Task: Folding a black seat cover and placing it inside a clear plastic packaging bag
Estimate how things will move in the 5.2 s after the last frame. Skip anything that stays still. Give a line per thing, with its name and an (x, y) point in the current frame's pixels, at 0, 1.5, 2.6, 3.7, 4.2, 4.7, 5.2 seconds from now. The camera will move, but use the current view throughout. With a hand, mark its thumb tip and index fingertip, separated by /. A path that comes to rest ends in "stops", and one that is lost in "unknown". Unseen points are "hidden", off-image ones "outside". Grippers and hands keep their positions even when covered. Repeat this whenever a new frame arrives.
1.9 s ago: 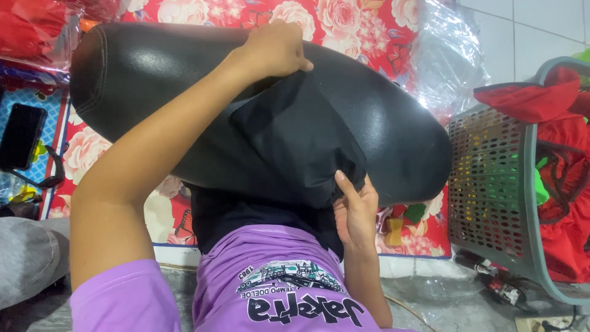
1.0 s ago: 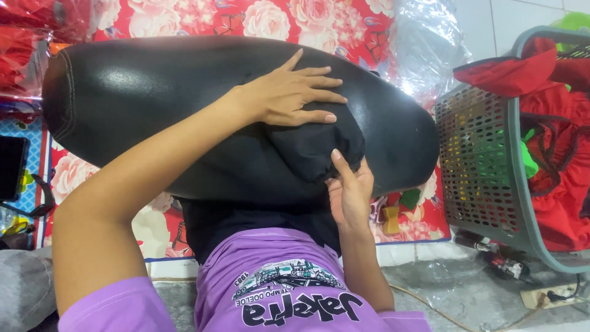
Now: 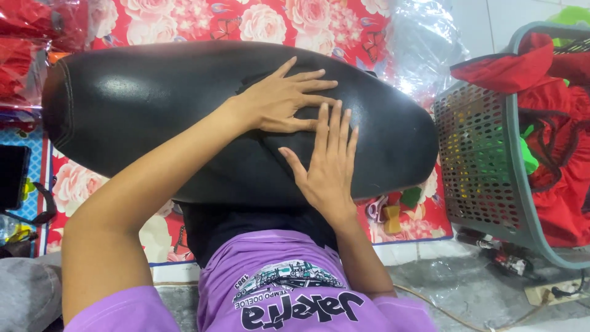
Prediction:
left hand: (320, 126)/(340, 102) (251, 79)/(254, 85) (317, 115)/(333, 94) (317, 119)/(335, 93) (307, 54)/(311, 48) (230, 38)/(237, 45) (233, 40)/(248, 48)
right hand: (283, 148)/(325, 106) (283, 157)/(318, 118) (287, 161)/(307, 121) (315, 180)/(337, 144) (342, 185)/(367, 146) (394, 46)/(392, 42) (406, 65)/(419, 56)

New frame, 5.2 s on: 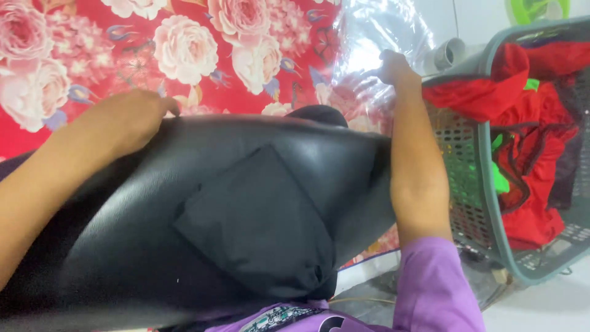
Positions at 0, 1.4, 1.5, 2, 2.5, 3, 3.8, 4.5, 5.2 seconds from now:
clear plastic packaging bag: hidden hidden hidden (372, 24) (366, 25) (293, 40) (128, 185) outside outside
left hand: (151, 118)/(175, 114) (152, 116)/(166, 122) (152, 117)/(164, 124) (153, 116)/(163, 121) (168, 106)/(172, 97) (133, 95)/(140, 81) (136, 141)/(32, 15) outside unknown
right hand: (368, 72)/(380, 56) (356, 83)/(367, 76) (360, 86)/(368, 74) (369, 80)/(379, 69) (381, 41)/(380, 39) (299, 45)/(268, 12) (212, 165)/(128, 173) outside outside

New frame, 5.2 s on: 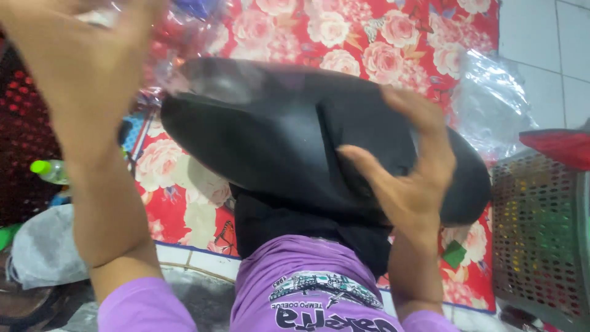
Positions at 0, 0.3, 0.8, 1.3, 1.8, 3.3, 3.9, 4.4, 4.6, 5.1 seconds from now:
black fabric seat cover: (367, 138) (367, 138) (367, 138) (367, 138) (367, 138) (419, 160) (369, 212) (372, 198) (381, 193) (350, 191)
clear plastic packaging bag: (189, 55) (219, 62) (269, 72) (263, 102) (263, 103) (263, 103) (263, 103) (263, 103) (265, 101) (263, 96)
right hand: (342, 145)/(391, 98) (410, 186)/(433, 180) (381, 209)/(408, 203) (383, 210)/(405, 203) (402, 203)/(429, 196) (428, 213)/(431, 196) (398, 230)/(403, 210) (407, 227)/(404, 218) (410, 221)/(413, 208) (382, 220)/(389, 204)

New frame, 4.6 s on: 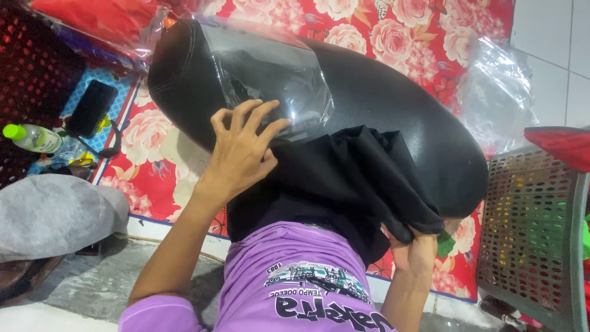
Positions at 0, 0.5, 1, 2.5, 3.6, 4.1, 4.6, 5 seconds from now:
black fabric seat cover: (380, 183) (349, 180) (334, 154) (329, 148) (355, 146) (355, 153) (340, 141) (332, 134)
clear plastic packaging bag: (269, 78) (268, 73) (263, 67) (265, 70) (315, 80) (302, 83) (301, 89) (315, 96)
left hand: (265, 147)/(285, 124) (267, 116)/(273, 108) (263, 105)/(264, 99) (304, 117)/(305, 103) (387, 133)/(392, 128) (367, 139)/(375, 130) (368, 150)/(375, 143) (321, 185)/(302, 192)
right hand: (409, 214)/(413, 201) (380, 212)/(389, 195) (362, 190)/(373, 175) (351, 184)/(344, 182) (358, 188)/(367, 171) (357, 197)/(374, 175) (348, 183)/(361, 163) (335, 179)/(346, 162)

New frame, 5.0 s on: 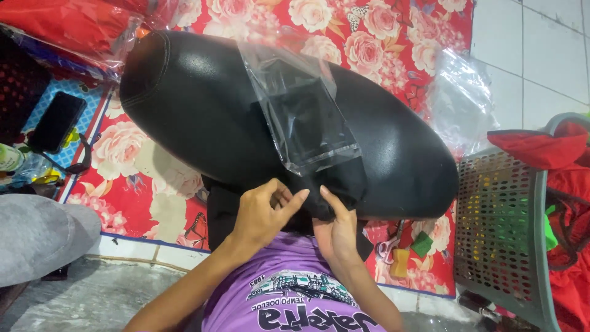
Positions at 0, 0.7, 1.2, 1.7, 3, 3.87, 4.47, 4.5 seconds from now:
black fabric seat cover: (315, 143) (290, 134) (292, 139) (296, 144) (292, 141) stops
clear plastic packaging bag: (297, 106) (275, 103) (280, 94) (273, 92) (269, 93) stops
left hand: (307, 193)/(288, 202) (286, 176)/(283, 176) (291, 181)/(287, 176) (288, 189)/(292, 189) stops
right hand: (320, 187)/(330, 169) (318, 183)/(333, 170) (288, 168)/(295, 128) (282, 163)/(296, 125) (271, 142)/(282, 99) (267, 140)/(282, 105) (263, 139)/(285, 94) (263, 138)/(286, 94)

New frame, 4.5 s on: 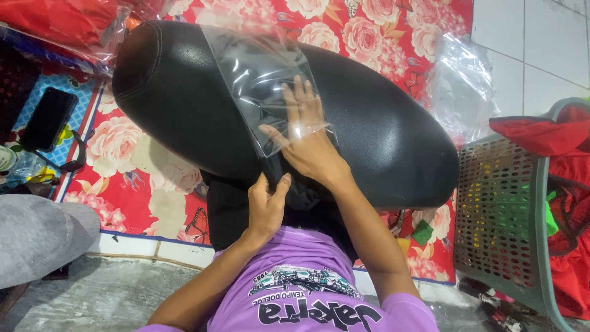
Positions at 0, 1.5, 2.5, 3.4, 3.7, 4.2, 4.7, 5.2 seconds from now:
black fabric seat cover: (288, 131) (290, 124) (343, 130) (318, 116) (318, 114) (320, 108) (351, 101) (329, 121)
clear plastic packaging bag: (264, 85) (272, 95) (326, 116) (313, 111) (312, 111) (316, 105) (349, 101) (326, 121)
left hand: (285, 180)/(288, 180) (273, 175)/(249, 148) (331, 206)/(329, 209) (331, 189)/(338, 178) (360, 173)/(370, 163) (361, 179)/(369, 168) (376, 216)/(389, 209) (357, 204)/(370, 201)
right hand: (260, 131)/(282, 84) (314, 169)/(316, 159) (363, 193)/(373, 184) (353, 148)/(344, 151) (361, 155)/(349, 162) (357, 143)/(347, 158) (363, 165)/(354, 171) (369, 163)/(359, 170)

